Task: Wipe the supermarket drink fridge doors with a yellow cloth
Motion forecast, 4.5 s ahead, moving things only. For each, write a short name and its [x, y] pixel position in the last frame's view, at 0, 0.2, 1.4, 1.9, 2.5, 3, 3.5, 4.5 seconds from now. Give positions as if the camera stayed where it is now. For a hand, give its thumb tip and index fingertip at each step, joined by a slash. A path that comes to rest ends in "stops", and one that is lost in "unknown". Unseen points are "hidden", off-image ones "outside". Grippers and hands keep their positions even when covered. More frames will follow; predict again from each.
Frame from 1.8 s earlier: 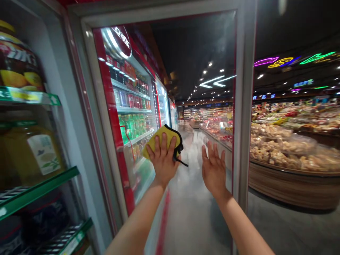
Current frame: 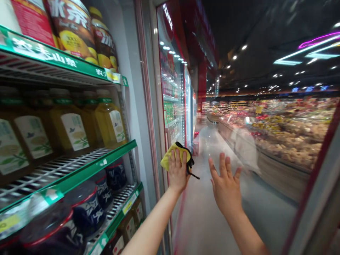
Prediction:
yellow cloth with black trim: [176, 157] [170, 145] [161, 129] [165, 177] [171, 170] [192, 166] [200, 163] [217, 142]
glass fridge door with grey frame: [226, 159] [228, 161] [229, 160] [226, 160] [223, 158] [224, 155] [221, 150] [223, 140]
left hand: [187, 167]/[185, 152] [183, 155]/[176, 138] [172, 137]/[167, 123] [172, 185]/[171, 170] [180, 176]/[177, 161] [200, 179]/[204, 162] [208, 176]/[213, 161] [231, 154]/[230, 137]
right hand: [215, 177]/[209, 160] [215, 179]/[209, 162] [214, 178]/[210, 164] [213, 177]/[209, 161] [223, 178]/[211, 161] [239, 178]/[237, 161] [251, 180]/[247, 160] [279, 180]/[274, 162]

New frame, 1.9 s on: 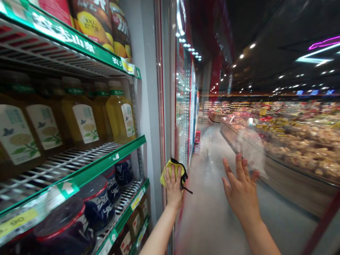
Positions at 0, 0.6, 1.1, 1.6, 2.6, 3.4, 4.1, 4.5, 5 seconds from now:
yellow cloth with black trim: [173, 174] [180, 166] [201, 164] [210, 161] [230, 141] [247, 144] [261, 159] [269, 155] [275, 172]
glass fridge door with grey frame: [242, 159] [237, 157] [238, 154] [234, 149] [235, 138] [233, 138] [237, 138] stops
left hand: [180, 182]/[180, 167] [189, 173]/[187, 158] [209, 177]/[215, 161] [218, 175]/[225, 159] [244, 153]/[245, 135] [263, 159]/[270, 142] [278, 175]/[290, 159] [288, 171]/[296, 152] [284, 186]/[309, 177]
right hand: [226, 176]/[223, 159] [236, 177]/[225, 159] [254, 178]/[255, 160] [265, 181]/[265, 159] [296, 182]/[293, 163] [319, 195]/[303, 169] outside/[327, 180] outside outside

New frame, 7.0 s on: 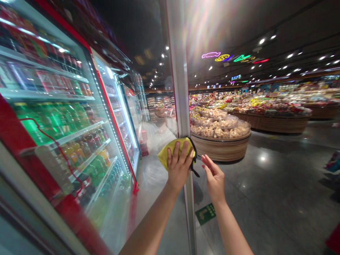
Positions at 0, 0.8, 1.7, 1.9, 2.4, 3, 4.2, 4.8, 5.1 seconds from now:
yellow cloth with black trim: [177, 153] [167, 174] [159, 187] [166, 182] [152, 192] [144, 193] [120, 200] [107, 200] [100, 220]
glass fridge door with grey frame: [120, 142] [120, 143] [124, 141] [125, 141] [124, 143] [127, 143] [126, 148] [133, 146] [130, 147]
left hand: [190, 162]/[194, 150] [175, 180]/[182, 171] [168, 192]/[173, 179] [172, 189]/[180, 178] [160, 198]/[166, 186] [156, 197]/[157, 183] [133, 206]/[132, 191] [123, 205]/[117, 190] [117, 217]/[108, 205]
right hand: [205, 165]/[204, 156] [195, 174]/[189, 162] [191, 181]/[183, 170] [189, 180]/[182, 170] [185, 186]/[177, 172] [177, 196]/[162, 183] [150, 205]/[137, 194] [155, 204]/[142, 194] [146, 207]/[135, 195]

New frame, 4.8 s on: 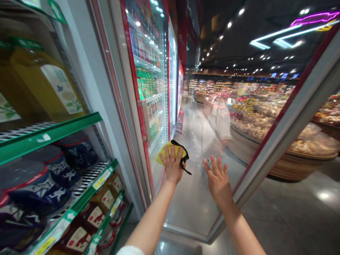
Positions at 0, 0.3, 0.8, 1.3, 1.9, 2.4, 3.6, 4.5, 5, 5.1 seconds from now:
yellow cloth with black trim: [172, 153] [165, 165] [157, 166] [151, 165] [140, 158] [143, 166] [144, 181] [170, 177] [173, 174] [171, 172]
glass fridge door with grey frame: [202, 117] [202, 117] [202, 116] [200, 119] [199, 118] [197, 117] [195, 120] [200, 118] stops
left hand: [181, 162]/[181, 149] [175, 168]/[172, 157] [166, 170]/[161, 158] [156, 173]/[157, 161] [145, 169]/[150, 156] [150, 174]/[151, 162] [151, 183]/[150, 172] [175, 184]/[180, 174] [179, 182]/[184, 172] [179, 178]/[179, 167]
right hand: [212, 174]/[204, 161] [206, 173]/[201, 160] [199, 177]/[192, 162] [198, 172]/[193, 162] [196, 172]/[192, 162] [196, 173]/[191, 162] [195, 172]/[192, 162] [225, 192]/[219, 183] [225, 191]/[221, 181] [224, 190]/[220, 181]

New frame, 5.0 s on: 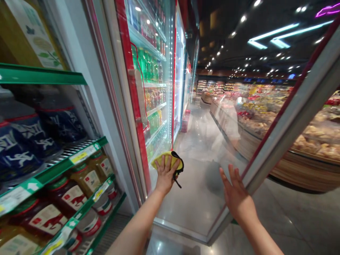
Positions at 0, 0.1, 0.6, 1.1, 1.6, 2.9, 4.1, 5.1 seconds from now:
yellow cloth with black trim: [167, 162] [164, 159] [172, 160] [184, 159] [193, 160] [212, 169] [234, 177] [230, 192]
glass fridge door with grey frame: [199, 96] [199, 94] [195, 92] [193, 92] [195, 92] [200, 94] [213, 151] [206, 160]
left hand: [174, 172]/[180, 160] [173, 167]/[174, 154] [179, 168]/[183, 155] [191, 169]/[196, 157] [199, 169]/[205, 156] [216, 176]/[229, 174] [242, 188]/[254, 181] [234, 203]/[252, 203]
right hand: [228, 185]/[223, 171] [227, 184]/[222, 170] [228, 181]/[221, 165] [228, 178]/[220, 162] [239, 183]/[227, 168] [244, 191]/[235, 185] [258, 216]/[248, 205] [262, 240]/[253, 228]

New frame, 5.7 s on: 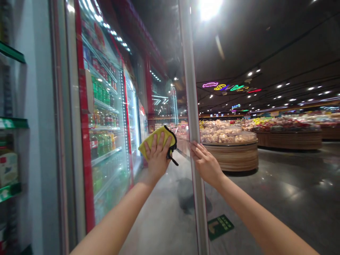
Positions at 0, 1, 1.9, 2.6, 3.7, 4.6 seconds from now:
yellow cloth with black trim: [157, 143] [135, 158] [126, 152] [108, 162] [91, 139] [87, 187]
glass fridge door with grey frame: [138, 99] [138, 110] [142, 111] [143, 113] [145, 114] [146, 118]
left hand: [169, 153]/[171, 137] [149, 165]/[149, 150] [138, 161]/[137, 146] [123, 167]/[119, 153] [101, 150]/[103, 135] [86, 199]/[96, 181]
right hand: [195, 158]/[187, 150] [174, 162]/[168, 150] [155, 172]/[155, 156] [156, 176]/[155, 160] [152, 182]/[147, 163] [153, 181]/[148, 164]

